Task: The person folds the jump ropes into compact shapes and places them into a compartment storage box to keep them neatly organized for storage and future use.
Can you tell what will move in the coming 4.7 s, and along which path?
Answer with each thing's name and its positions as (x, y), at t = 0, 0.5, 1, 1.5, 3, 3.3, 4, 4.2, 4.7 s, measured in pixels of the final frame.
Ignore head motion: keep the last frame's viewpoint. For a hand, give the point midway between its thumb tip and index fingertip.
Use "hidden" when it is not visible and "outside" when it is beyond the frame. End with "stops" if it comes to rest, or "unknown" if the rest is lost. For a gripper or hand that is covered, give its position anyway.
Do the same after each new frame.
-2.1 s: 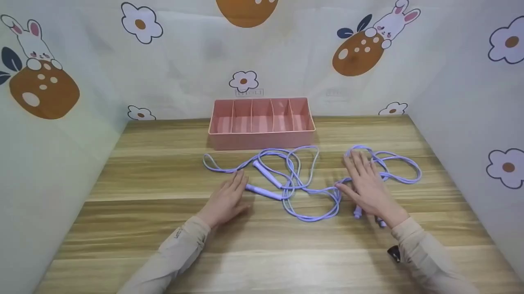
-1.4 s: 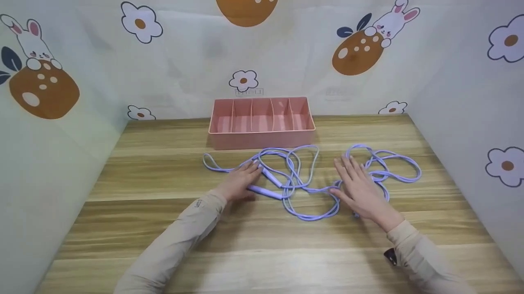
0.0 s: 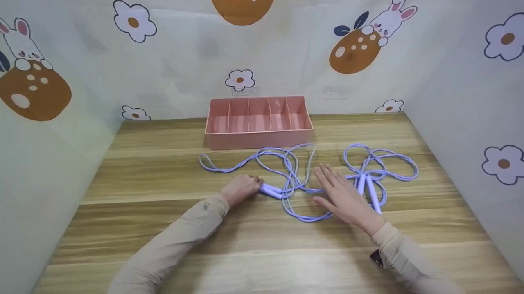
lavender jump rope: (274, 188) (273, 188) (272, 184) (271, 171) (249, 145) (245, 144) (262, 158) (261, 156) (258, 150)
left hand: (253, 186) (250, 185) (247, 186) (254, 180) (251, 155) (249, 155) (247, 175) (246, 175) (251, 166)
right hand: (312, 186) (309, 187) (305, 185) (288, 172) (272, 166) (268, 166) (266, 181) (264, 175) (269, 179)

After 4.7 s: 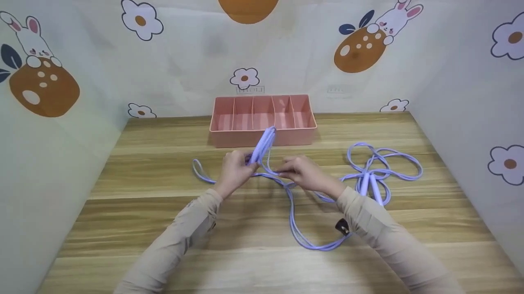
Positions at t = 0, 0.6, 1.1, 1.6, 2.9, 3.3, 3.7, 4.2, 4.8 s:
lavender jump rope: (262, 148) (285, 188) (273, 179) (258, 152) (275, 161) (281, 168) (290, 187) (287, 189) (275, 171)
left hand: (255, 164) (267, 195) (258, 190) (256, 166) (271, 178) (274, 185) (277, 200) (272, 198) (264, 178)
right hand: (273, 176) (276, 177) (270, 165) (266, 172) (280, 187) (281, 190) (288, 192) (287, 176) (276, 158)

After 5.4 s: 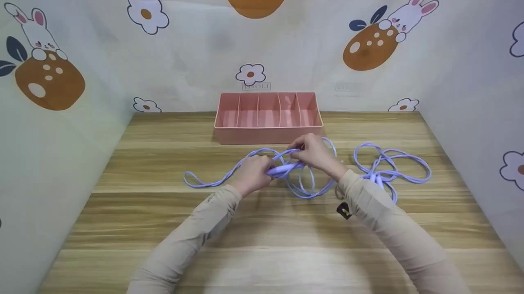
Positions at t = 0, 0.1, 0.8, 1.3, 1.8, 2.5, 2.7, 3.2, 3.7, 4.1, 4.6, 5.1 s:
lavender jump rope: (284, 169) (282, 167) (277, 150) (277, 151) (274, 149) (271, 147) (271, 147) (264, 143) (257, 141) (252, 142) (258, 143) (260, 142)
left hand: (267, 178) (266, 176) (268, 164) (273, 165) (272, 162) (270, 159) (269, 158) (263, 153) (254, 148) (250, 149) (255, 151) (259, 154)
right hand: (286, 155) (285, 154) (289, 164) (286, 175) (289, 178) (296, 171) (297, 177) (302, 166) (311, 171) (318, 173) (320, 172) (322, 170)

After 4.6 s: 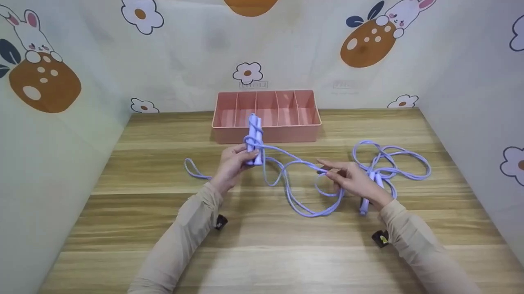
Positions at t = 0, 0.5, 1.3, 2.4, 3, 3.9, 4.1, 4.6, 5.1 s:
lavender jump rope: (255, 142) (258, 142) (295, 172) (280, 163) (271, 143) (259, 129) (254, 127) (241, 125) (255, 135)
left hand: (253, 151) (257, 153) (285, 187) (274, 178) (267, 157) (257, 141) (253, 139) (242, 137) (253, 152)
right hand: (318, 171) (321, 169) (311, 164) (289, 151) (294, 166) (313, 158) (304, 167) (307, 184) (306, 183)

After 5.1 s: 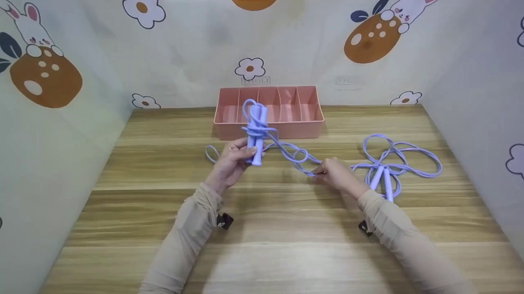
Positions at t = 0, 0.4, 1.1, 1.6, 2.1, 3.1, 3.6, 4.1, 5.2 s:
lavender jump rope: (257, 131) (291, 172) (306, 197) (276, 150) (270, 137) (283, 144) (298, 159) (307, 188) (295, 181)
left hand: (256, 148) (277, 189) (293, 208) (270, 167) (266, 151) (280, 161) (287, 177) (290, 202) (279, 194)
right hand: (308, 179) (316, 168) (311, 129) (310, 139) (308, 178) (303, 185) (301, 185) (297, 184) (292, 165)

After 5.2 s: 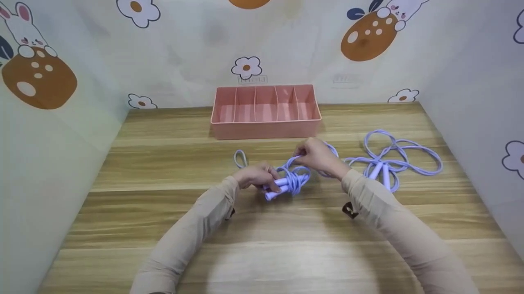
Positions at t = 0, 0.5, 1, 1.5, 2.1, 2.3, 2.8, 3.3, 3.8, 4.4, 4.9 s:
lavender jump rope: (292, 180) (287, 169) (281, 156) (268, 135) (252, 120) (259, 122) (278, 142) (298, 174) (300, 195) (288, 170) (280, 153)
left hand: (277, 194) (275, 182) (273, 169) (263, 150) (250, 137) (254, 140) (269, 160) (279, 191) (282, 207) (274, 187) (274, 170)
right hand: (289, 164) (289, 154) (285, 154) (283, 174) (285, 175) (288, 172) (297, 168) (298, 162) (296, 160) (292, 145) (287, 148)

